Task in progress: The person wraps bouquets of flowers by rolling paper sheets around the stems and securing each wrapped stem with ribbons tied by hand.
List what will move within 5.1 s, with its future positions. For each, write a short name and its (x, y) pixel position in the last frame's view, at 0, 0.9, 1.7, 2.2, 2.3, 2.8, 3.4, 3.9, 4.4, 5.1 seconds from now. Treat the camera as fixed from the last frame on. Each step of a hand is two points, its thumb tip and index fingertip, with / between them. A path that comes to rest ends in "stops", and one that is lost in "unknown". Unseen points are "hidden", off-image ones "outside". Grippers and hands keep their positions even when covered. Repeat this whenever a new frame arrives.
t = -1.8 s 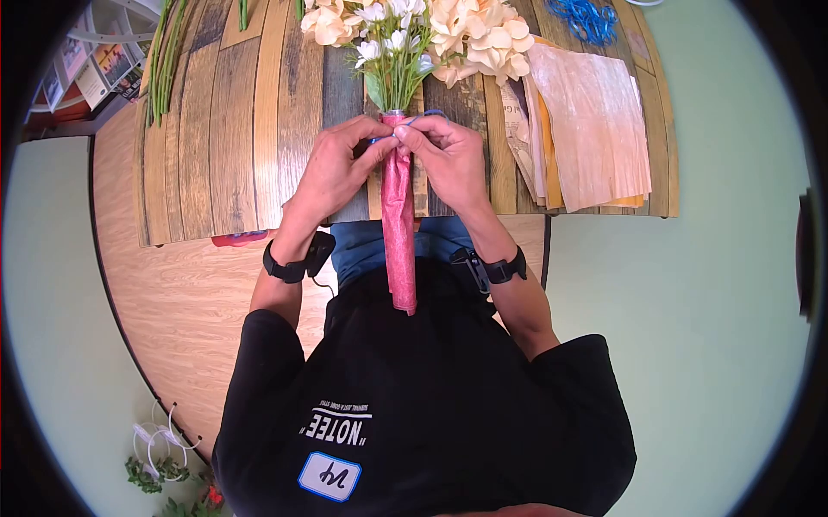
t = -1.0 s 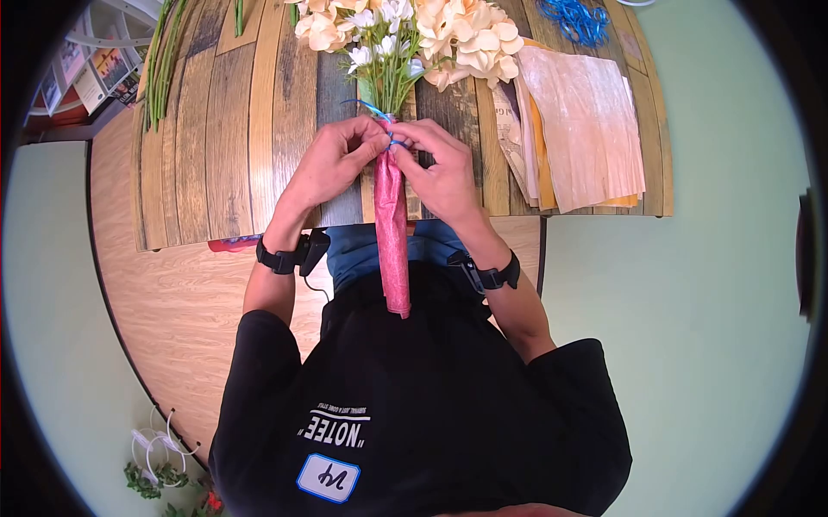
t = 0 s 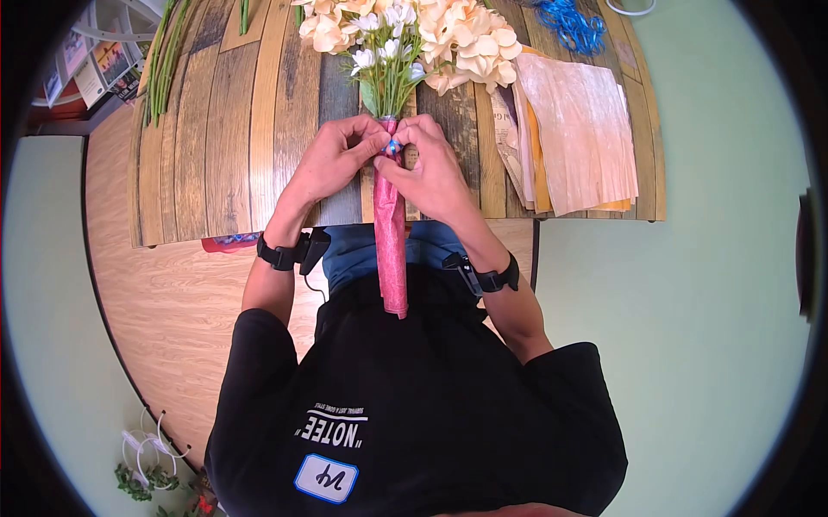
left hand: (385, 136)/(384, 144) (387, 134)/(384, 145) (385, 135)/(384, 144) (387, 135)/(386, 145) (387, 135)/(384, 146) (388, 135)/(386, 145) (388, 136)/(385, 145) (388, 136)/(386, 144) (386, 139)/(384, 148) (364, 148)/(358, 151)
right hand: (386, 159)/(399, 145) (400, 150)/(400, 137) (374, 163)/(395, 149) (383, 155)/(400, 146) (386, 155)/(401, 145) (399, 150)/(403, 140) (405, 154)/(411, 152) (413, 153)/(410, 150) (421, 150)/(424, 154) (431, 159)/(433, 160)

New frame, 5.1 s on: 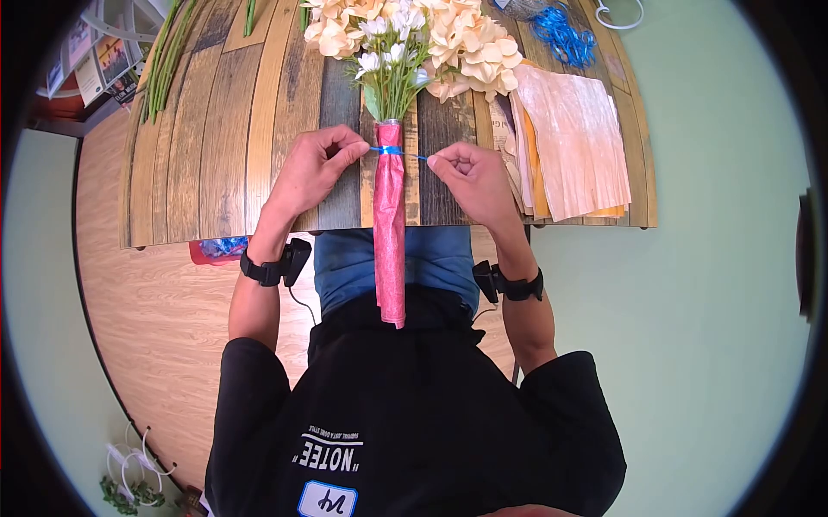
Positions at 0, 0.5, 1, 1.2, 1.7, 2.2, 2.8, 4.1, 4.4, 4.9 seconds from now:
left hand: (366, 149)/(359, 153) (365, 148)/(358, 148) (360, 146)/(347, 149) (360, 141)/(357, 142) (376, 124)/(383, 116) (395, 137)/(400, 127) (383, 123)/(385, 129) (358, 127)/(346, 87) (352, 128)/(339, 90) (375, 126)/(368, 85)
right hand: (432, 164)/(433, 164) (438, 154)/(439, 157) (424, 131)/(416, 143) (411, 131)/(408, 144) (410, 147)/(400, 143) (408, 146)/(398, 137) (401, 152)/(397, 137) (398, 142)/(395, 137) stops

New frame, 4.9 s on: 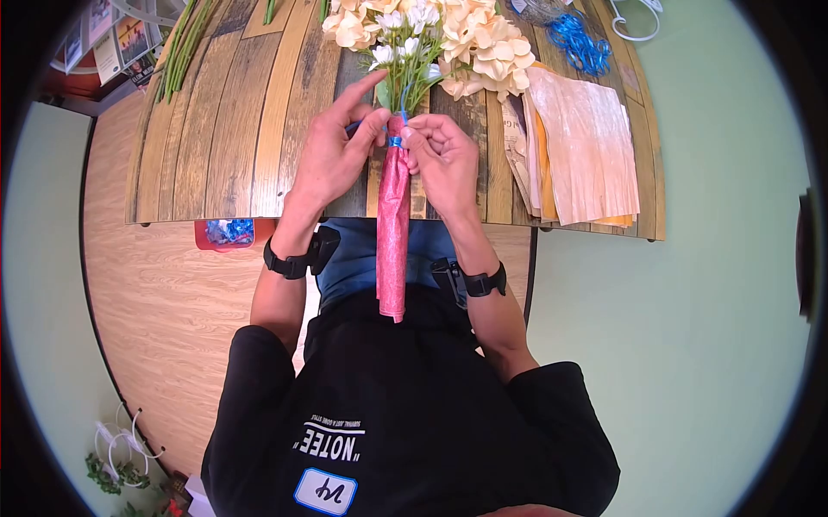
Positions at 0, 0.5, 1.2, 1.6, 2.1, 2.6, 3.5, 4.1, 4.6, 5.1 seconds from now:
left hand: (386, 114)/(382, 74) (409, 118)/(416, 81) (389, 138)/(401, 123) (388, 139)/(392, 129) (385, 145)/(393, 134) (394, 146)/(389, 145) (395, 138)/(389, 141) stops
right hand: (407, 130)/(404, 124) (397, 145)/(396, 138) (404, 144)/(399, 144) (403, 141)/(397, 142) (404, 138)/(396, 137) (405, 136)/(399, 141) (401, 148)/(402, 134) stops

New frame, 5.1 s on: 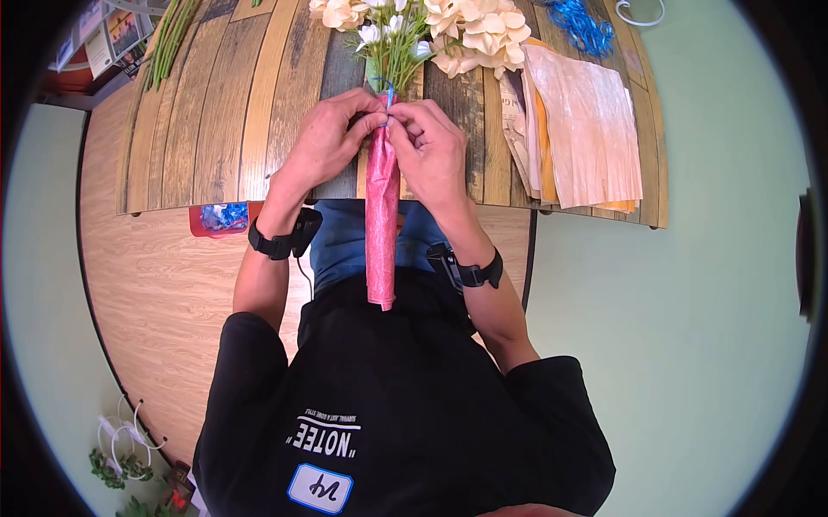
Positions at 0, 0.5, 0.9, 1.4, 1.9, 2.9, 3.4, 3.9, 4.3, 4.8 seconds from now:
right hand: (392, 124)/(394, 114) (393, 126)/(392, 111) (393, 126)/(394, 116) (394, 125)/(396, 117) (396, 123)/(395, 114) (393, 128)/(398, 120) (390, 129)/(395, 124) (386, 131)/(399, 128) stops

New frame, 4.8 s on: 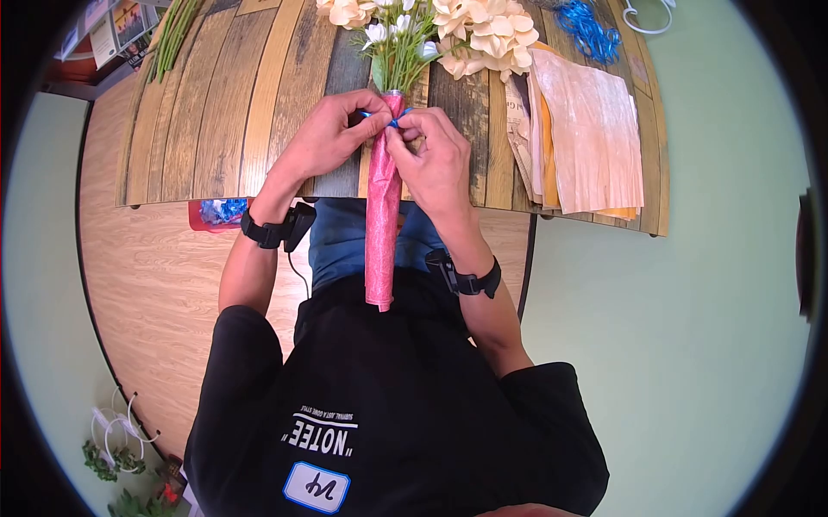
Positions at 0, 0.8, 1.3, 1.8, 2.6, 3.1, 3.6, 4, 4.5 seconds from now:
flower bouquet wrapped in pink paper: (384, 141) (384, 142) (385, 142) (388, 140) (392, 133) (390, 141) (407, 140) (404, 130) (370, 141)
blue ribbon strip: (392, 123) (389, 123) (393, 124) (391, 121) (391, 121) (391, 121) (405, 121) (399, 126) (367, 140)
left hand: (385, 119)/(384, 120) (385, 120)/(384, 120) (386, 120)/(383, 118) (375, 117)/(371, 116) (362, 107)/(355, 109) (372, 229)/(377, 229) (401, 227)/(382, 237) (398, 198)/(415, 207) (397, 134)/(415, 147)
right hand: (393, 132)/(407, 126) (393, 131)/(402, 125) (398, 137)/(407, 128) (407, 138)/(417, 132) (415, 142)/(423, 135) (385, 262)/(374, 249) (399, 242)/(392, 259) (399, 265)/(391, 277) (426, 279)/(410, 274)

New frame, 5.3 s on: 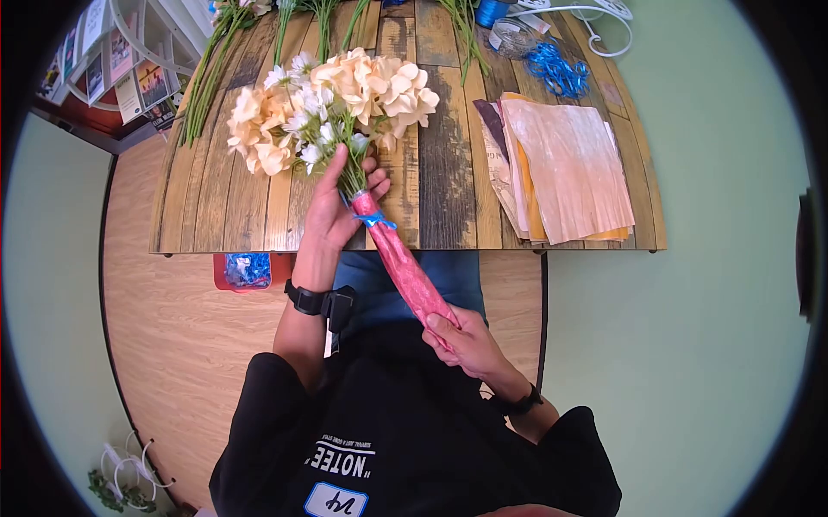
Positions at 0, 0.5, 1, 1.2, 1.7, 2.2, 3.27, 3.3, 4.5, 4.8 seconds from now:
flower bouquet wrapped in pink paper: (369, 213) (368, 212) (366, 162) (355, 150) (344, 139) (350, 152) stops
blue ribbon strip: (371, 218) (371, 220) (366, 167) (355, 153) (344, 143) (353, 160) (355, 160) (354, 160) (347, 158) (347, 158)
blue ribbon strip: hidden hidden hidden hidden hidden (558, 82) (645, 1) outside (407, 208) (414, 184)
left hand: (336, 147)/(370, 148) (343, 152)/(365, 160) (371, 182)/(399, 183) (398, 211)/(406, 204) (381, 197)/(390, 195) (381, 206)/(360, 221) (368, 195)/(361, 219) (367, 194)/(361, 219) (372, 194)/(377, 184) (372, 177)/(378, 164)
right hand: (434, 312)/(422, 323) (435, 305)/(417, 324) (425, 262)/(407, 279) (410, 249)/(394, 272) (549, 190)/(546, 177) (555, 93)/(561, 86) outside outside (420, 197)/(415, 226) (448, 189)/(442, 218)

